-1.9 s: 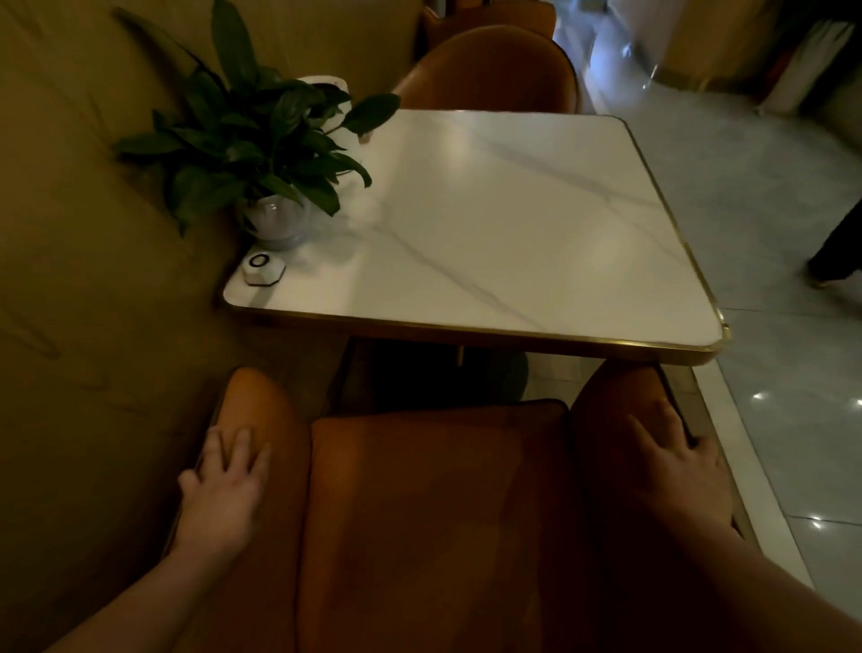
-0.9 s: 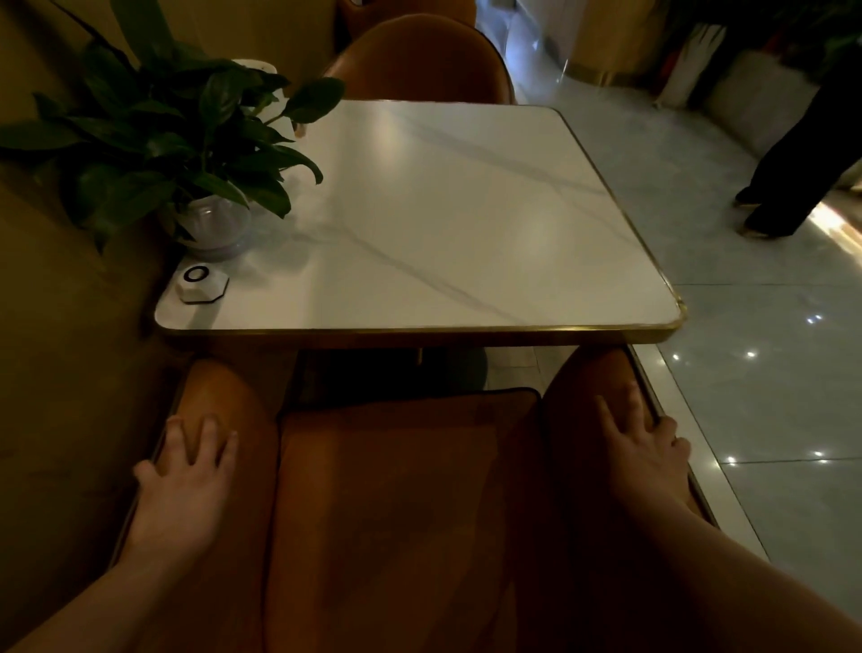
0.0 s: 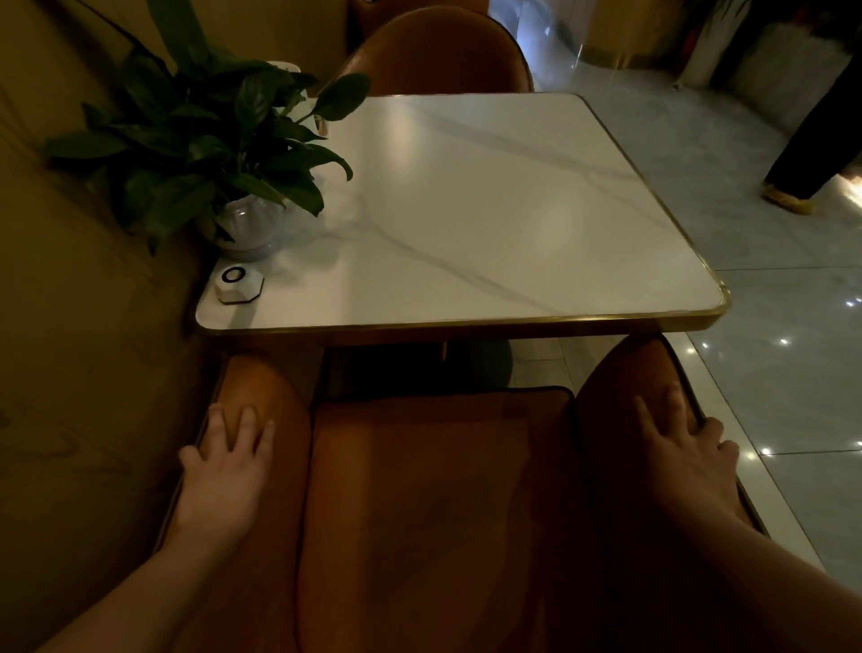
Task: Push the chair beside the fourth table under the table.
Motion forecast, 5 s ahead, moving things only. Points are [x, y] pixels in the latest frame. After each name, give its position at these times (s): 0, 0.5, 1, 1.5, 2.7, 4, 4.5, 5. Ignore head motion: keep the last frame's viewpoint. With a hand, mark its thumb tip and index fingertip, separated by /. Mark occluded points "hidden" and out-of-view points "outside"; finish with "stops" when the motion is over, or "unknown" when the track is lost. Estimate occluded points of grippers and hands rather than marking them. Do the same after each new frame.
orange leather armchair: [444, 528] [444, 524] [444, 534] [449, 548] [472, 607] stops
left hand: [261, 475]/[265, 417] [260, 472]/[262, 414] [267, 476]/[262, 417] [247, 521]/[253, 456] [285, 497]/[256, 466] [371, 575]/[290, 464] [575, 573]/[455, 430] [825, 497]/[680, 343]
right hand: [634, 491]/[636, 387] [632, 497]/[637, 392] [637, 496]/[638, 395] [628, 461]/[647, 392] [625, 464]/[662, 402] [651, 529]/[650, 421] [836, 552]/[805, 415] outside

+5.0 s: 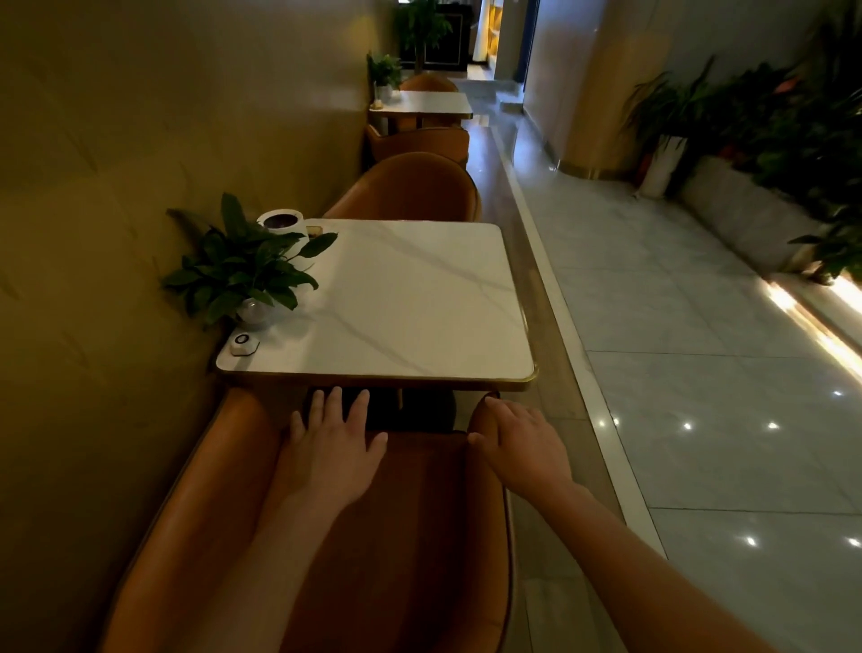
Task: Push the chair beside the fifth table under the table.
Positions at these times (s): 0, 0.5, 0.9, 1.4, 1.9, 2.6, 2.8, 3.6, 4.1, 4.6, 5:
left hand: [383, 425]/[361, 380] [546, 344]/[511, 308] [600, 283]/[568, 252] [580, 207]/[554, 186] [564, 171]/[542, 156] [514, 131]/[496, 121] [499, 124]/[482, 116] [466, 122]/[452, 124] [447, 127]/[435, 132] [440, 142]/[436, 143] [440, 163]/[439, 172]
right hand: [473, 427]/[489, 388] [604, 345]/[604, 312] [649, 280]/[644, 253] [620, 204]/[617, 185] [593, 161]/[588, 148] [534, 121]/[526, 111] [516, 114]/[509, 106] [467, 113]/[459, 116] [433, 124]/[421, 126] [414, 145]/[403, 150] [410, 158]/[401, 164]

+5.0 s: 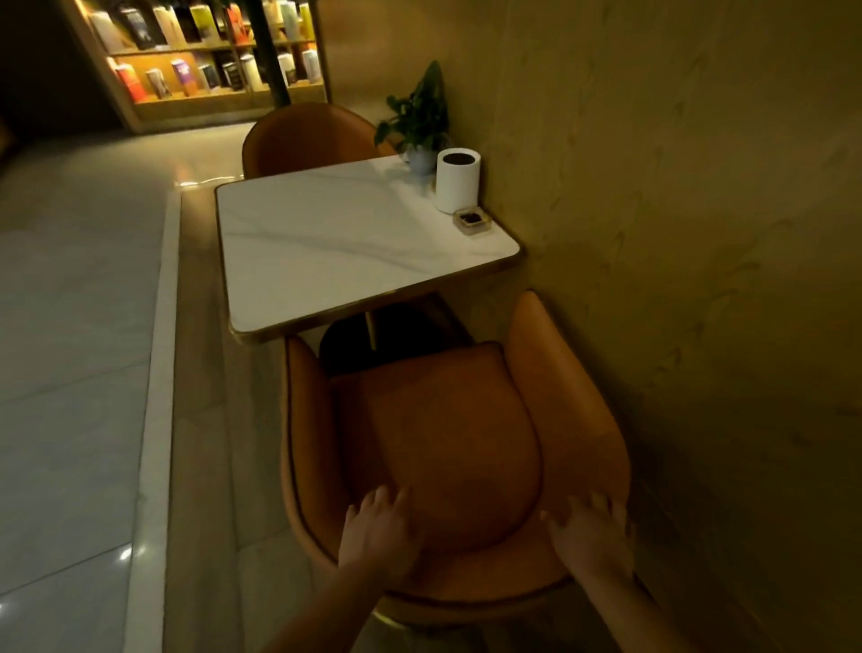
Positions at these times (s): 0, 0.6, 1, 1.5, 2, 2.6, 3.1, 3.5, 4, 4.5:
orange leather armchair: [444, 458] [443, 456] [444, 455] [451, 442] [452, 435] [455, 411] [453, 408] stops
left hand: [427, 517]/[412, 481] [434, 547]/[425, 552] [454, 553]/[440, 561] [479, 531]/[463, 538] [484, 518]/[459, 478] [486, 471]/[465, 444] [489, 465]/[468, 436] [484, 462]/[465, 436] stops
right hand: [542, 508]/[562, 500] [546, 503]/[545, 497] [548, 515]/[544, 510] [552, 473]/[554, 455] [553, 457]/[556, 436] [547, 418]/[550, 401] stops

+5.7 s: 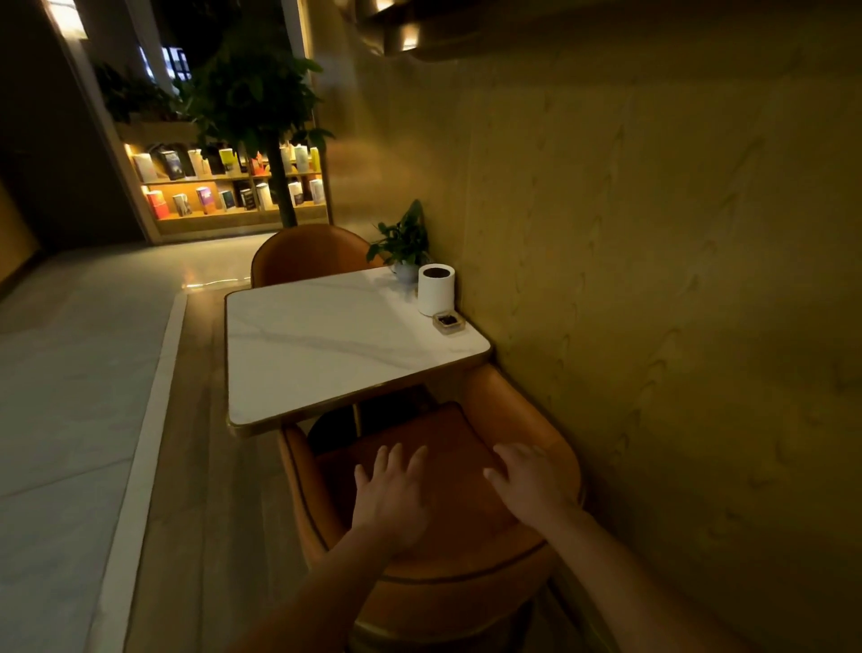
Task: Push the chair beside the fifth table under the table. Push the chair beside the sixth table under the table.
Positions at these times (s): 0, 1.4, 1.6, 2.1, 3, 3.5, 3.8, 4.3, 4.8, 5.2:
left hand: [434, 484]/[423, 436] outside/[538, 615] outside outside outside outside outside outside outside outside
right hand: [486, 464]/[496, 439] outside outside unknown

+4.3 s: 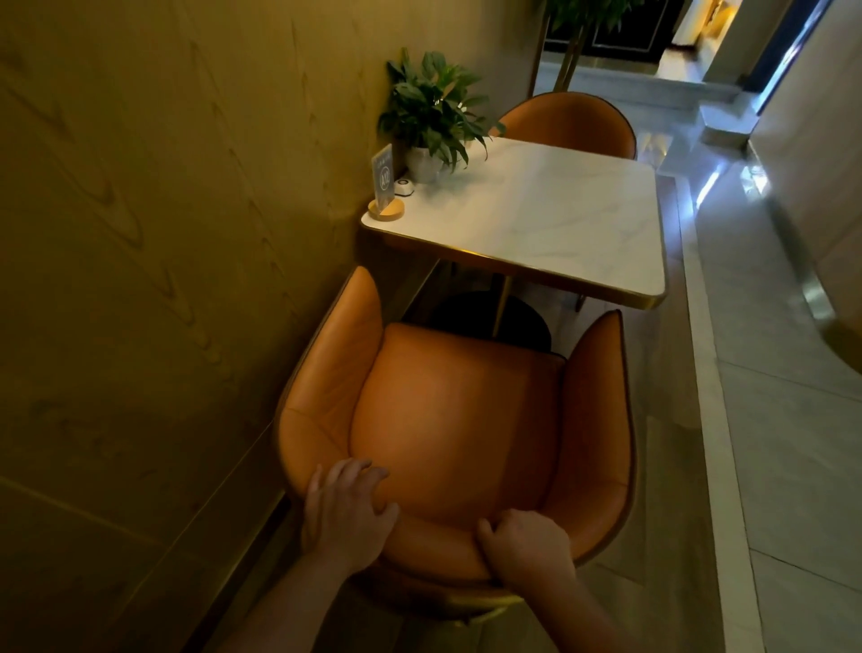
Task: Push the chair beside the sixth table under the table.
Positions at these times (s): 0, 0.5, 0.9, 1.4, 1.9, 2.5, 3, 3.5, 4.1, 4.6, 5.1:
orange leather armchair: [455, 431] [453, 428] [445, 416] [444, 402] [450, 401] [444, 386] [437, 386] [440, 387] [437, 381] [431, 386] [430, 391]
left hand: [395, 496]/[389, 465] [391, 491]/[386, 458] [372, 463]/[373, 435] [358, 427]/[359, 414] [364, 433]/[358, 438] [349, 398]/[350, 404] [349, 401]/[349, 406] [354, 407]/[349, 412] [351, 414]/[344, 421] [348, 417]/[344, 427] [346, 423]/[347, 423]
right hand: [482, 508]/[498, 542] [469, 523]/[474, 523] [445, 506]/[452, 509] [412, 472]/[435, 485] [422, 463]/[445, 482] [399, 430]/[418, 441] [399, 439]/[430, 457] [408, 447]/[443, 465] [408, 463]/[438, 472] [408, 453]/[441, 475] [409, 456]/[440, 480]

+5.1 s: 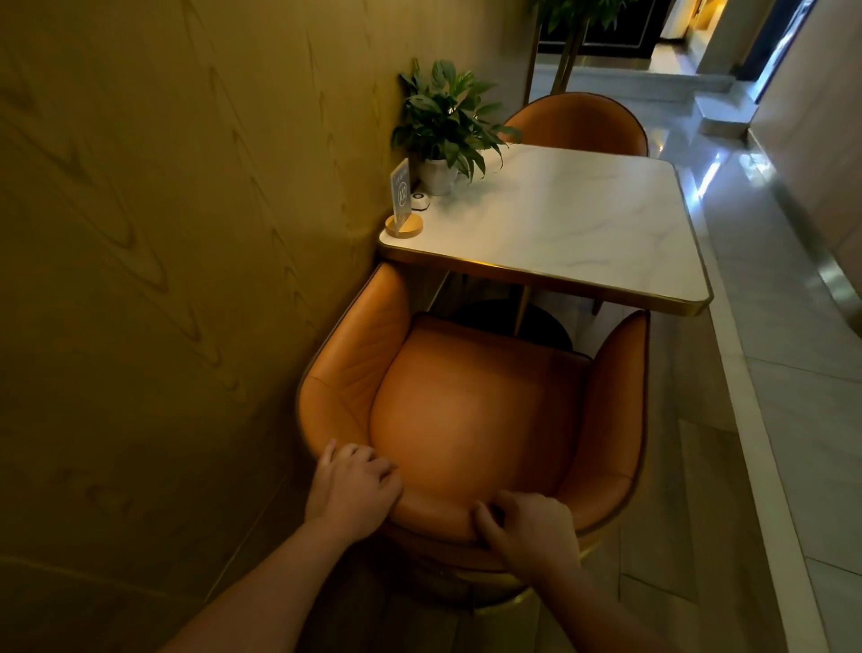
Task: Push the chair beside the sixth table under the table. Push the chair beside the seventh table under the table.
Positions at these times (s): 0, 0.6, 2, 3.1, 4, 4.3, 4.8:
orange leather armchair: [474, 420] [470, 427] [459, 397] [459, 397] [459, 397] [459, 397] hidden
left hand: [398, 468]/[395, 465] [406, 480]/[395, 477] [414, 474]/[402, 449] [758, 443]/[721, 376] outside outside [861, 140]/[829, 124]
right hand: [474, 503]/[508, 527] [472, 512]/[485, 478] [482, 501]/[499, 460] outside outside outside outside

